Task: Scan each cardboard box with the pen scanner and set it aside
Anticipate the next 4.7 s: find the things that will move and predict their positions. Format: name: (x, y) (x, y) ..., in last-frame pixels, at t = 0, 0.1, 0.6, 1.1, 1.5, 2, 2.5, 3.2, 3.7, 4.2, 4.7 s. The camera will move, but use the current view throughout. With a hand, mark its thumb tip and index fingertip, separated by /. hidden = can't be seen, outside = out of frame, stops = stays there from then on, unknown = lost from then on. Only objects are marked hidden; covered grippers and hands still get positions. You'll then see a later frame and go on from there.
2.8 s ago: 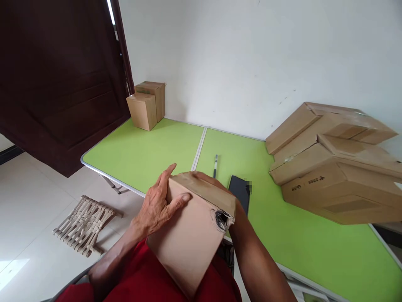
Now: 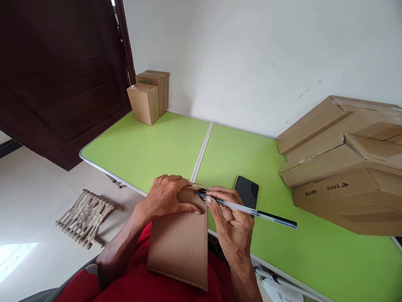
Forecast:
black and silver pen: (246, 210) (247, 209) (245, 170) (219, 165) (218, 168) stops
smartphone: (246, 194) (246, 194) (246, 194) (246, 194) (247, 194) (241, 196) (241, 222) (215, 224) (251, 192) (243, 194) (245, 188)
taped cardboard box with torn corner: (179, 237) (178, 237) (179, 239) (191, 240) (191, 245) (194, 250) (191, 250) (183, 250) (188, 249) (182, 249) (174, 255)
left hand: (201, 213)/(195, 189) (201, 213)/(195, 189) (200, 213)/(193, 189) (196, 209)/(193, 187) (195, 207)/(192, 187) (196, 207)/(193, 187) (196, 204)/(192, 187) (195, 201)/(190, 189) (197, 208)/(193, 187) (197, 209)/(193, 186) (165, 186)/(161, 168)
right hand: (209, 198)/(206, 196) (209, 199)/(207, 197) (222, 176)/(219, 183) (209, 168)/(213, 166) (233, 193)/(256, 198) (232, 197)/(234, 197) (263, 226)/(219, 214) (246, 228)/(201, 220) (264, 185)/(251, 189) (255, 190)/(251, 198) (230, 209)/(234, 196)

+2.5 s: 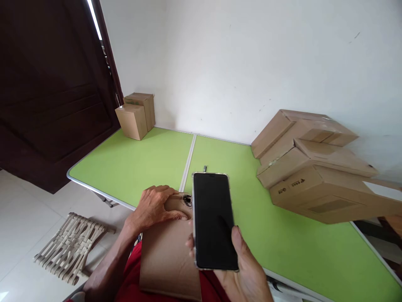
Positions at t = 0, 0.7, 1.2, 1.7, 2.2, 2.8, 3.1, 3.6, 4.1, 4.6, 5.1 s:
smartphone: (214, 221) (199, 228) (233, 196) (228, 199) (229, 194) stops
taped cardboard box with torn corner: (170, 247) (163, 249) (168, 248) (164, 248) (157, 246) (155, 223) (138, 179) (118, 147) (128, 133) (126, 130) (123, 127)
left hand: (184, 213)/(180, 197) (183, 210)/(178, 199) (185, 216)/(181, 196) (185, 217)/(180, 196) (153, 198)/(149, 181) unknown
right hand: (234, 224)/(201, 218) (225, 228)/(188, 227) (242, 188)/(234, 194) (237, 195)/(236, 202) (216, 214)/(220, 202) (179, 254)/(180, 218) (167, 179)/(162, 193) (134, 156)/(134, 155) (151, 165)/(152, 164) (150, 168)/(150, 169) (168, 185)/(163, 184)

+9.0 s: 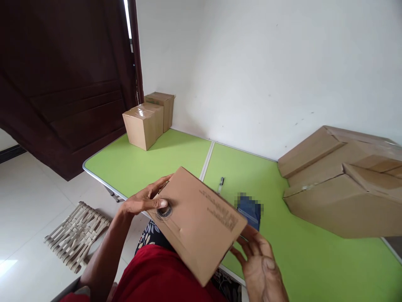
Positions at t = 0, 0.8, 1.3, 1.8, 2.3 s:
cardboard box with logo and white label: (196, 223) (200, 267) (191, 261) (192, 264) (194, 263)
left hand: (168, 204)/(176, 176) (196, 234)/(197, 203) (186, 223)/(191, 200) (185, 241)/(184, 201) (188, 233)/(184, 198)
right hand: (256, 245)/(242, 226) (227, 238)/(220, 234) (223, 235)/(218, 238) (225, 217)/(221, 219) (214, 195)/(216, 200)

